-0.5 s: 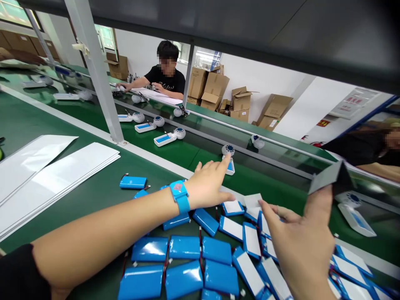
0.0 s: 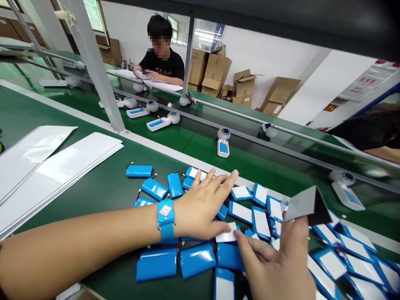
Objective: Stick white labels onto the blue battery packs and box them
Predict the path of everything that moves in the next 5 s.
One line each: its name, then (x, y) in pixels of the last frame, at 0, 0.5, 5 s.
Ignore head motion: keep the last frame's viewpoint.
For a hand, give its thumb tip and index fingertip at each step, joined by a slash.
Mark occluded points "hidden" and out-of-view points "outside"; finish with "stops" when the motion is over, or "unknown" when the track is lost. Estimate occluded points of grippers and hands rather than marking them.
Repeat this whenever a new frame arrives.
white label strip: (306, 205) (318, 193) hidden
left hand: (232, 229)/(237, 173) (214, 197)/(229, 156) (139, 264)/(84, 224)
right hand: (241, 226)/(295, 210) (253, 205)/(313, 201) (158, 262)/(167, 254)

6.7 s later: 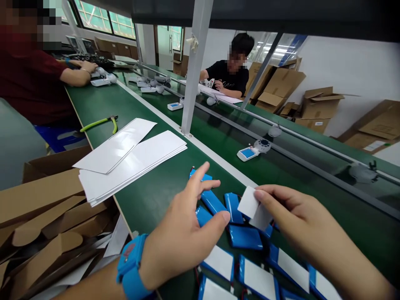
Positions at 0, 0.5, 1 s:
white label: (251, 204) (238, 207) (237, 208)
left hand: (222, 210)/(205, 164) (228, 215)/(237, 210) (245, 233)/(240, 213)
right hand: (253, 188)/(251, 197) (236, 192)/(234, 204) (275, 189)/(281, 180)

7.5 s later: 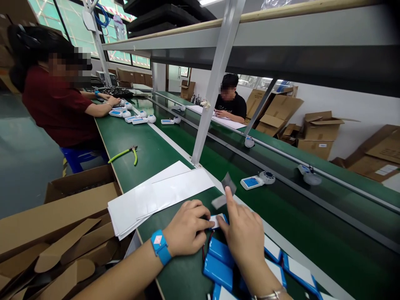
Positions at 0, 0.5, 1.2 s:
white label: (229, 183) (247, 227) (223, 258)
left hand: (203, 231)/(218, 228) (208, 234)/(219, 234) (197, 249)/(218, 247)
right hand: (227, 212)/(228, 188) (238, 246)/(253, 232) (239, 269)/(229, 261)

